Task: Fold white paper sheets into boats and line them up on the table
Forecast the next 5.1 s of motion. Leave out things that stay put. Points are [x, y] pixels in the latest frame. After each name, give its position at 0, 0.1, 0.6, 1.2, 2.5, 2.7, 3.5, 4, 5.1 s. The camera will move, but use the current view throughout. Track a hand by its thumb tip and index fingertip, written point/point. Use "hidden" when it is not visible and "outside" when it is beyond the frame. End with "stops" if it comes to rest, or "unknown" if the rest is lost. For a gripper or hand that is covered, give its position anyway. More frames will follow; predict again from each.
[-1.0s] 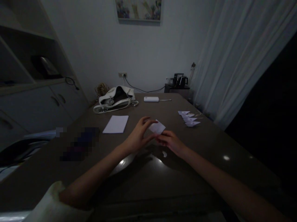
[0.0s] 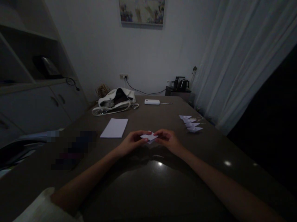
left hand: [149, 140]/[152, 135] [149, 139]/[151, 134] [149, 138]/[147, 140] [149, 138]/[145, 134] [148, 136]/[147, 134] [149, 137]/[149, 133] [152, 139]/[151, 139] [152, 141]/[151, 139] [150, 140]/[150, 143]

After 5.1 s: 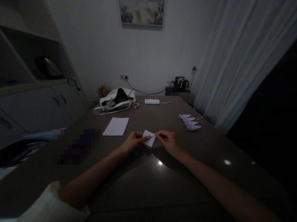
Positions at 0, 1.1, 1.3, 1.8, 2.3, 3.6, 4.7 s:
left hand: [150, 137]/[151, 140] [148, 133]/[149, 141] [148, 133]/[149, 140] [150, 133]/[149, 141] [150, 135]/[150, 143] [153, 137]/[152, 144] [152, 139]/[151, 129]
right hand: [155, 135]/[153, 137] [156, 132]/[159, 139] [156, 132]/[159, 139] [155, 133]/[158, 140] [155, 134]/[158, 140] [153, 138]/[155, 138] [154, 137]/[152, 130]

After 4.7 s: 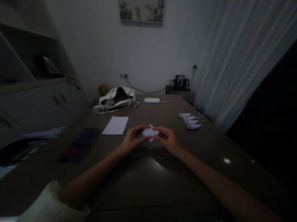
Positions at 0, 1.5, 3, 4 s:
white folded paper boat: [151, 133] [152, 136] [154, 139] [151, 140]
left hand: [151, 138]/[151, 128] [151, 136]/[152, 137] [152, 138]/[153, 145] [154, 142]/[153, 146]
right hand: [154, 136]/[152, 129] [155, 134]/[152, 133] [155, 134]/[156, 136] [154, 135]/[155, 137]

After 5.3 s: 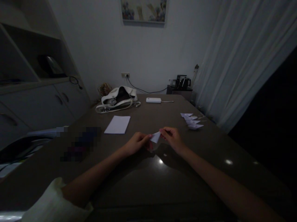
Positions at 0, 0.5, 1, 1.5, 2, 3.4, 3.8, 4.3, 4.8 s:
left hand: [154, 136]/[153, 148] [153, 135]/[152, 145] [153, 136]/[154, 141] [151, 132]/[154, 138] [151, 133]/[157, 135] [154, 136]/[154, 132] [152, 135]/[154, 133] [155, 141]/[153, 137] [154, 142]/[147, 135]
right hand: [159, 129]/[161, 137] [154, 136]/[153, 138] [154, 136]/[153, 137] [154, 137]/[154, 140] [156, 139]/[159, 141] [156, 136]/[155, 133] [157, 136]/[155, 133] [153, 140]/[154, 139] [152, 142]/[159, 140]

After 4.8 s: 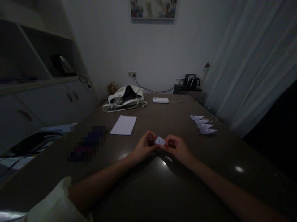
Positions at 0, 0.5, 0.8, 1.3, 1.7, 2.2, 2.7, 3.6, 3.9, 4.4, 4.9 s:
white folded paper boat: [160, 142] [160, 143] [161, 142] [160, 143] [161, 147] [160, 146] [160, 145] [162, 145] [161, 145] [161, 142] [160, 134]
left hand: [163, 147]/[155, 139] [162, 145]/[158, 143] [163, 145]/[159, 142] [160, 139]/[158, 142] [161, 140]/[159, 143] [157, 134]/[157, 138] [158, 135]/[158, 138] [162, 143]/[161, 145] [162, 143]/[161, 143] [159, 138]/[158, 139] [153, 131]/[151, 133]
right hand: [160, 147]/[167, 145] [160, 148]/[162, 151] [161, 148]/[163, 153] [160, 149]/[163, 153] [159, 148]/[162, 157] [160, 149]/[164, 157] [160, 147]/[163, 155] [164, 142]/[163, 142] [163, 142]/[163, 142] [165, 138]/[164, 139] [169, 132]/[170, 134]

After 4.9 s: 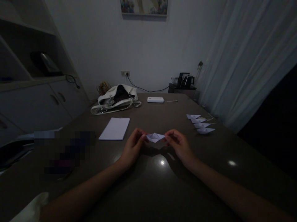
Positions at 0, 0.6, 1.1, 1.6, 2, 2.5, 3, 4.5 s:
white folded paper boat: [155, 138] [155, 138] [154, 142] [156, 144] [155, 146] [156, 147] [156, 144] [156, 149]
left hand: [147, 134]/[145, 136] [145, 134]/[142, 137] [158, 149]/[154, 138] [156, 147]/[155, 146] [156, 148]/[152, 142] [157, 152]/[155, 146] [157, 150]/[153, 153] [156, 146]/[159, 155]
right hand: [165, 135]/[166, 137] [166, 135]/[167, 138] [164, 137]/[166, 140] [157, 146]/[158, 139] [155, 147]/[157, 149] [157, 149]/[159, 150] [157, 148]/[156, 149] [163, 138]/[161, 146]

